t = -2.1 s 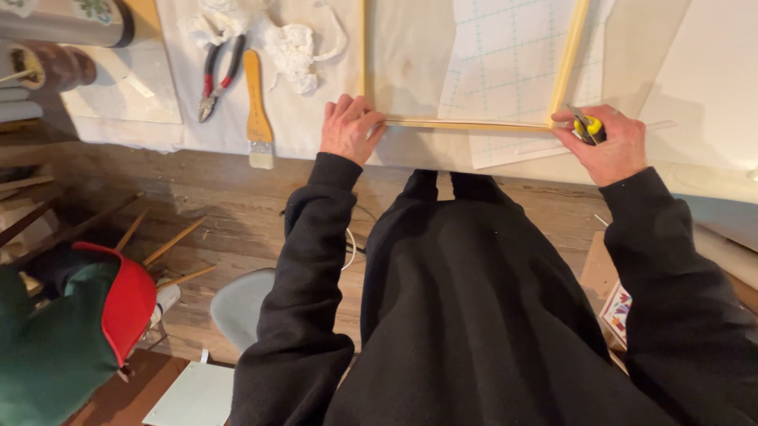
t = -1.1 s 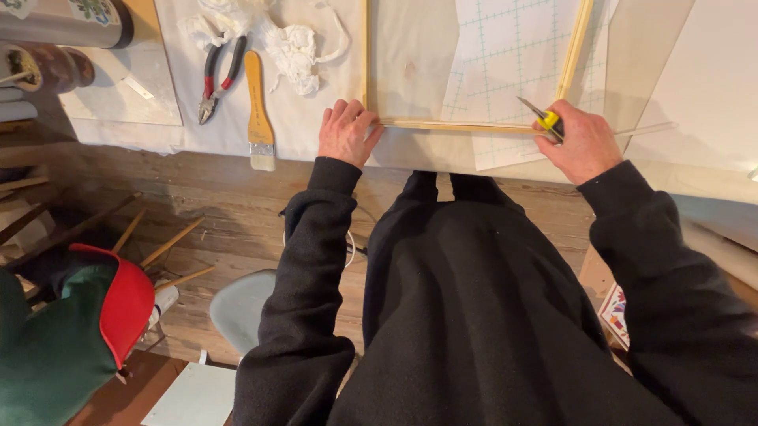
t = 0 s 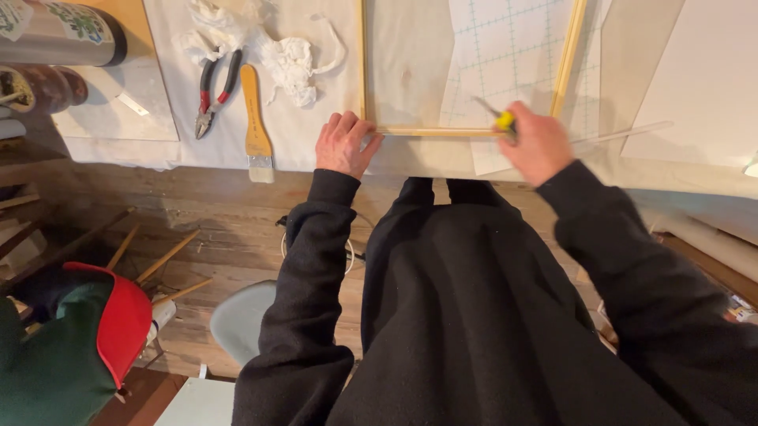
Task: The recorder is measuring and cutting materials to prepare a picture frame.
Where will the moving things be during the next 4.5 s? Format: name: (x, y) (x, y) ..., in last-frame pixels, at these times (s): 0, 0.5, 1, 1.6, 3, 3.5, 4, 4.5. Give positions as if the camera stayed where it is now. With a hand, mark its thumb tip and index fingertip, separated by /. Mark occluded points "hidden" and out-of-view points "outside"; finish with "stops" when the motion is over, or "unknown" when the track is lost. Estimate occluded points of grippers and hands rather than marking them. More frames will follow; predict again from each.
yellow and black utility knife: (506, 122) (542, 122) (513, 118) (564, 111) (600, 157) (470, 194) (510, 218) (602, 229)
short white spacer strip: (459, 129) (457, 129) (460, 127) (481, 129) (477, 137) (444, 180) (444, 203) (387, 222)
left hand: (378, 137)/(370, 132) (376, 137)/(371, 123) (448, 135)/(448, 126) (466, 125)/(464, 129) (440, 139)/(442, 131) (421, 190)/(435, 173) (395, 210)/(412, 196) (345, 227)/(358, 210)
right hand: (499, 138)/(505, 126) (529, 139)/(541, 125) (496, 134)/(508, 121) (543, 124)/(558, 115) (574, 153)/(592, 142) (466, 194)/(463, 177) (504, 218)/(499, 201) (575, 227)/(574, 213)

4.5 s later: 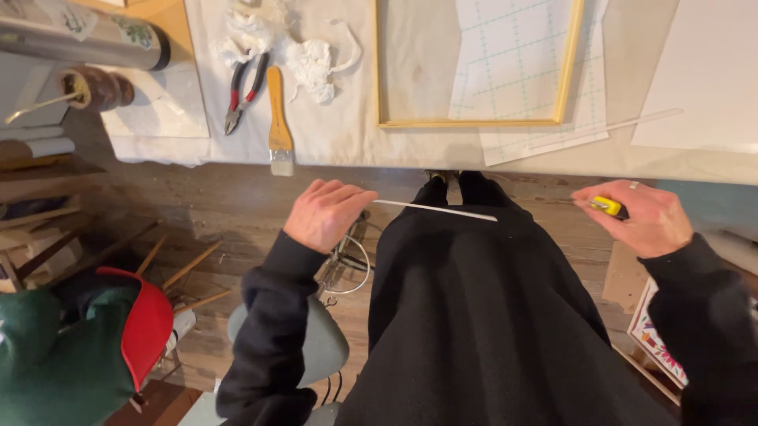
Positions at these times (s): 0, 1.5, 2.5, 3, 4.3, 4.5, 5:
yellow and black utility knife: (608, 207) (566, 121) (565, 119) (566, 121) (559, 121) (558, 122) (582, 113)
short white spacer strip: (397, 204) (471, 128) (472, 127) (471, 126) (479, 128) (480, 126) (471, 128)
left hand: (358, 209)/(370, 192) (394, 146)/(394, 125) (390, 138)/(389, 130) (389, 136)/(383, 132) (468, 138)/(472, 135) stops
right hand: (581, 208)/(579, 194) (544, 128)/(557, 122) (548, 135)/(558, 126) (550, 134)/(565, 123) (543, 131)/(559, 122) (544, 131)/(558, 122) (566, 129)/(572, 116)

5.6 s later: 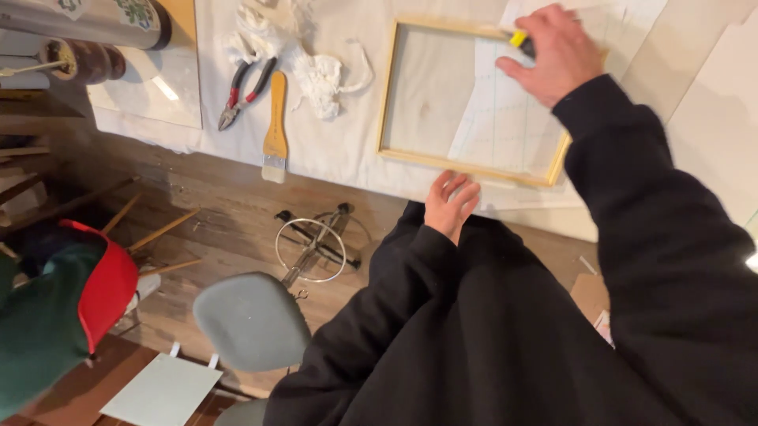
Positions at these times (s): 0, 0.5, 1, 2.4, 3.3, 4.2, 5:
yellow and black utility knife: (521, 43) (533, 38) (554, 173) (577, 189) (605, 176) (618, 184) (750, 87)
wooden picture frame with glass: (483, 102) (480, 89) (531, 65) (472, 85) stops
left hand: (472, 189)/(451, 171) (475, 172)/(437, 153) (464, 56)/(443, 7) outside outside outside outside
right hand: (503, 64)/(521, 35) (505, 57)/(526, 29) (525, 161)/(533, 141) (542, 180)/(543, 162) (572, 166)/(567, 150) (584, 171)/(582, 155) (727, 51)/(749, 28)

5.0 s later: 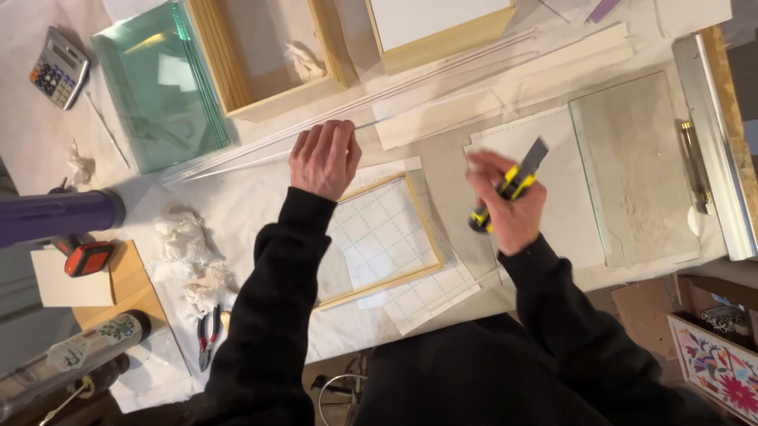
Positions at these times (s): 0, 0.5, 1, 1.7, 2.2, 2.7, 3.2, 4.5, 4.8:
yellow and black utility knife: (510, 186) outside (700, 369) (625, 416) (547, 333) (484, 268) (482, 261) (463, 269) (457, 295)
long white spacer strip: (359, 127) (640, 274) outside outside (470, 311) (444, 268) (444, 267) (508, 240) (508, 239)
left hand: (353, 132)/(352, 127) (595, 302)/(604, 285) outside outside (367, 313)/(396, 300) (372, 301)/(387, 294) (347, 322)/(339, 317) (326, 310)/(324, 306) (327, 307)/(325, 304)
right hand: (479, 176)/(484, 154) outside outside/(712, 401) (589, 410)/(575, 383) unknown

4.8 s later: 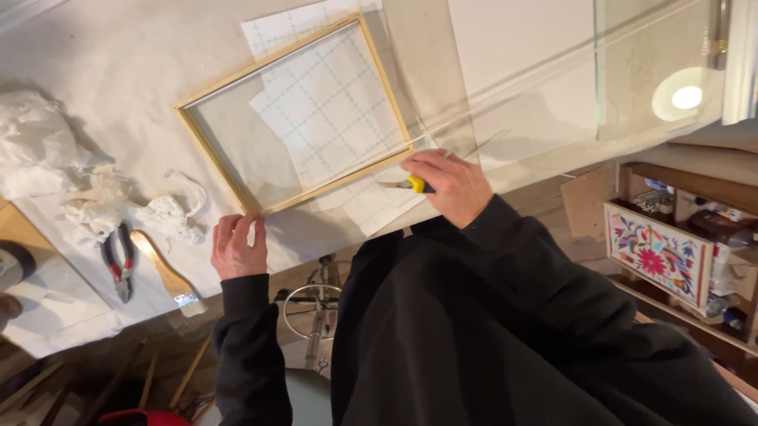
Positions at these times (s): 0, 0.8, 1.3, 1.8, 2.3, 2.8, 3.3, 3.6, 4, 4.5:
yellow and black utility knife: (416, 185) (422, 160) (418, 162) (417, 161) (407, 161) (440, 153) (425, 187) (418, 188) (410, 203) (405, 212)
long white spacer strip: (474, 112) (388, 166) (390, 168) (392, 166) (388, 166) (406, 158) (393, 163) (397, 160) (407, 159) (412, 155)
left hand: (260, 220)/(256, 216) (248, 232)/(241, 227) (247, 233)/(241, 228) (258, 229)/(247, 227) (374, 176)/(373, 169) (376, 175)/(379, 171) (372, 174)/(376, 166) (370, 176)/(374, 167) (371, 179)/(378, 168) (370, 179)/(381, 163)
right hand: (418, 180)/(407, 161) (411, 168)/(407, 161) (408, 171)/(406, 162) (405, 170)/(403, 159) (399, 170)/(394, 158) (417, 163)/(424, 148) (407, 200)/(412, 172) (409, 195)/(411, 159) (399, 206)/(401, 173) (392, 203)/(393, 177)

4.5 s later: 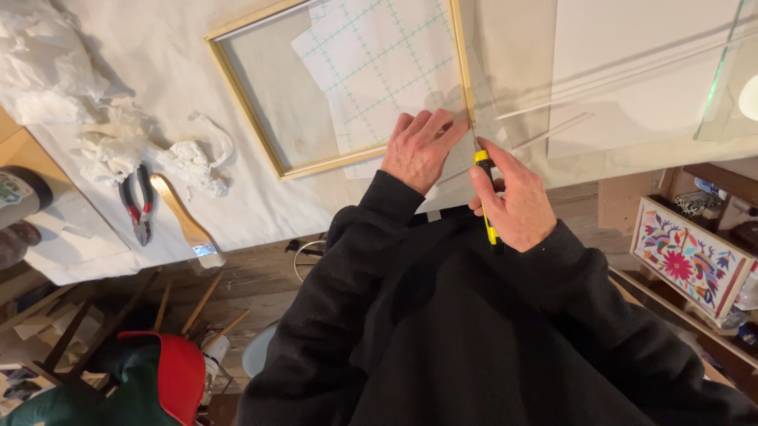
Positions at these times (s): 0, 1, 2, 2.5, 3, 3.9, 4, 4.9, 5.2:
yellow and black utility knife: (486, 183) (482, 178) (480, 178) (481, 176) (501, 226) (437, 230) (436, 230) (429, 233) (429, 234)
long white spacer strip: (503, 116) (497, 119) (496, 119) (496, 120) (478, 170) (421, 192) (421, 192) (414, 199) (413, 200)
left hand: (446, 139)/(463, 122) (443, 139)/(458, 126) (444, 139)/(459, 127) (443, 140)/(458, 127) (425, 197)/(438, 174) (397, 216)/(402, 199) (397, 218)/(405, 200) stops
right hand: (473, 171)/(476, 140) (469, 166)/(471, 141) (469, 165)/(470, 141) (472, 167)/(472, 139) (496, 235)/(503, 195) (438, 243)/(436, 212) (437, 243)/(434, 212) (431, 244)/(424, 215) (433, 245)/(425, 216)

